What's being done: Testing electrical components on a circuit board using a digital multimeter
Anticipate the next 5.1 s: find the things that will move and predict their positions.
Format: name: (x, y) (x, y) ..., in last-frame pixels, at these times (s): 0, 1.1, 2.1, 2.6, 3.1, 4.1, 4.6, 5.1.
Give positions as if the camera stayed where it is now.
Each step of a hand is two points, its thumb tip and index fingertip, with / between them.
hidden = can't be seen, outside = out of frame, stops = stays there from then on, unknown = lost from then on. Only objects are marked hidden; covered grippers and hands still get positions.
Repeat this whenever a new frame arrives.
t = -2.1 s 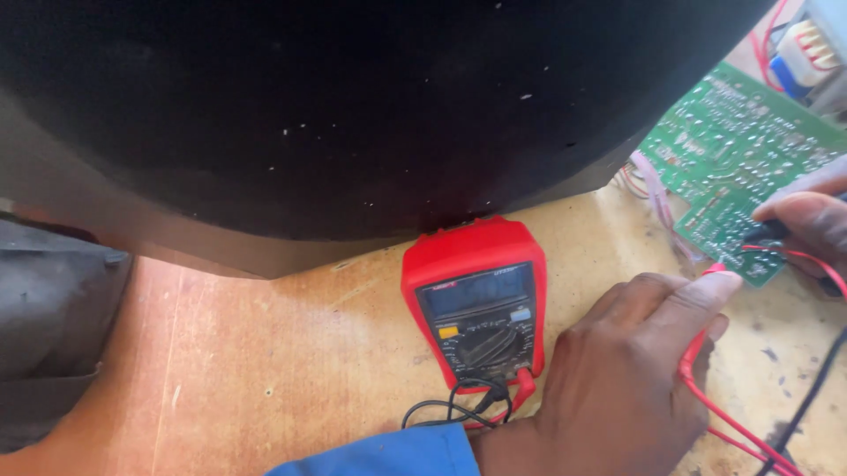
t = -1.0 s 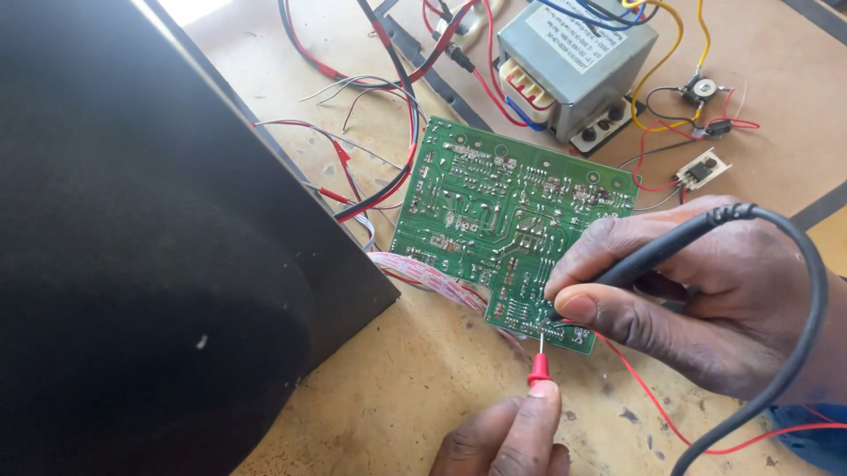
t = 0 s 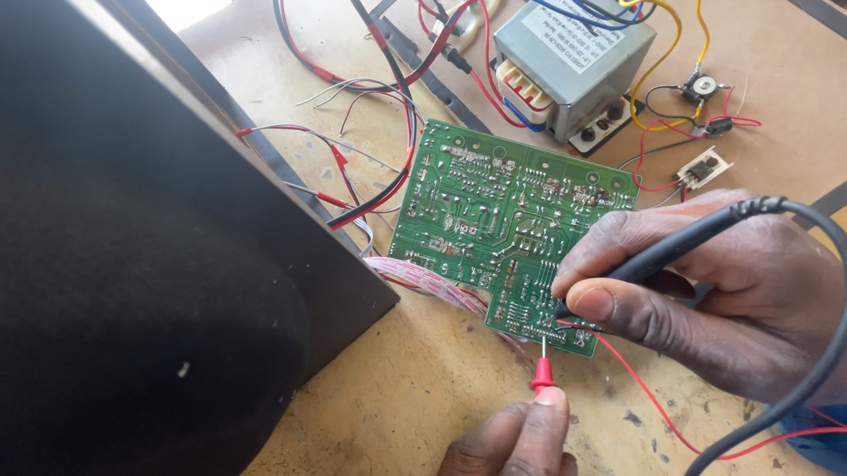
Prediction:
black multimeter probe: (666, 251) (668, 248) (658, 259) (654, 261) (652, 259) (653, 256) (640, 235) (642, 251)
red multimeter probe: (543, 379) (542, 380) (546, 377) (545, 378) (545, 376) (546, 378) (548, 412) (554, 403)
left hand: (598, 402)/(593, 361) (589, 398)/(587, 363) (612, 391)/(613, 355) (609, 399)/(611, 367) (579, 441)/(582, 412) (550, 460)/(558, 393) outside/(567, 407) outside/(572, 404)
right hand: (585, 308)/(566, 306) (586, 305)/(569, 307) (576, 308)/(563, 313) (575, 308)/(561, 314) (573, 310)/(559, 315) (583, 306)/(566, 307) (589, 257)/(580, 266) (590, 286)/(574, 289)

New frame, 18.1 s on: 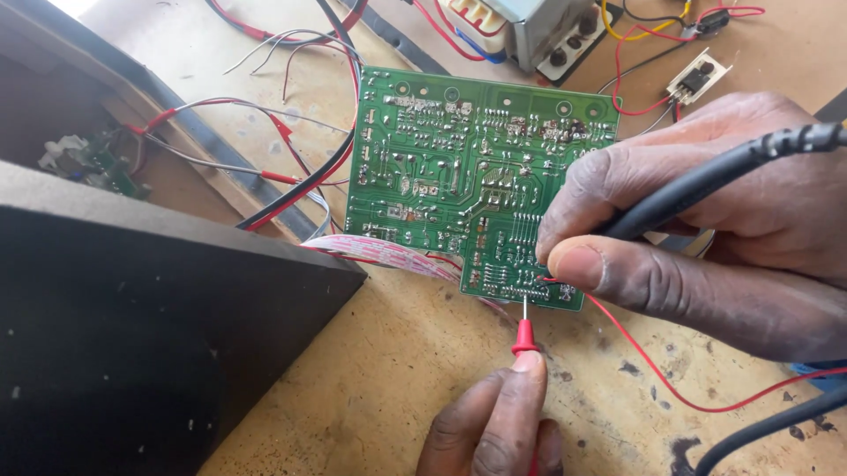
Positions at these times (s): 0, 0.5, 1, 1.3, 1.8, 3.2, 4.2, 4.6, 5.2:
black multimeter probe: hidden hidden (695, 165) outside outside outside hidden outside (668, 189)
red multimeter probe: (525, 345) (527, 346) (526, 386) (539, 440) (543, 435) (558, 463) (540, 435) stops
left hand: (542, 430)/(540, 366) (540, 437)/(541, 368) (530, 420)/(535, 355) (552, 454)/(549, 373) (566, 450)/(556, 360) (589, 467)/(582, 384) (561, 442)/(551, 358) (560, 445)/(544, 356) (564, 437)/(550, 351)

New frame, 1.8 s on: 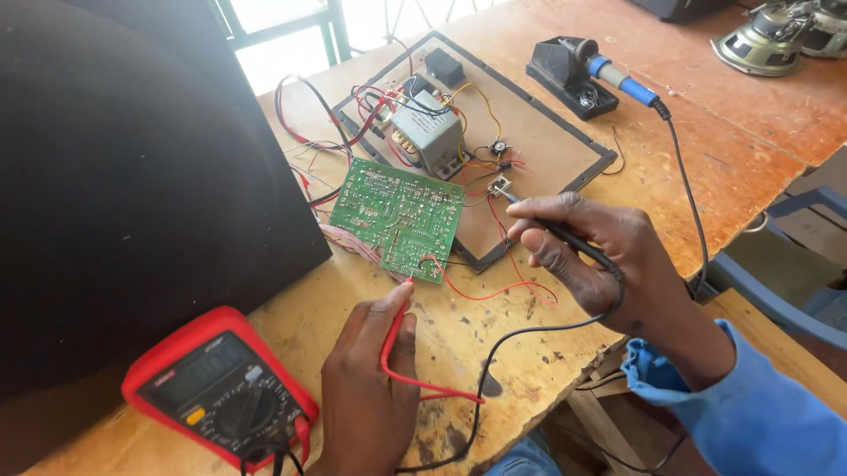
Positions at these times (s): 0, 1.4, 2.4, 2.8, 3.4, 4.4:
black multimeter probe: (559, 230) (617, 384) (593, 113) (513, 127) (471, 220) (495, 222)
red multimeter probe: (398, 317) (402, 328) (399, 324) (399, 322) (399, 318) (425, 322)
green power plug: hidden hidden (553, 100) (502, 124) (510, 125) (510, 125)
green circuit board: (398, 218) (398, 218) (398, 218) (398, 218) (404, 215) (423, 214)
left hand: (406, 320)/(411, 283) (414, 325)/(419, 292) (407, 324)/(408, 282) (405, 321)/(406, 282) (406, 313)/(408, 277) (430, 320)/(436, 283)
right hand: (529, 239)/(511, 214) (569, 377)/(601, 362) (541, 108)/(566, 84) (471, 125)/(492, 113) (436, 287)/(449, 210) (449, 289)/(476, 212)

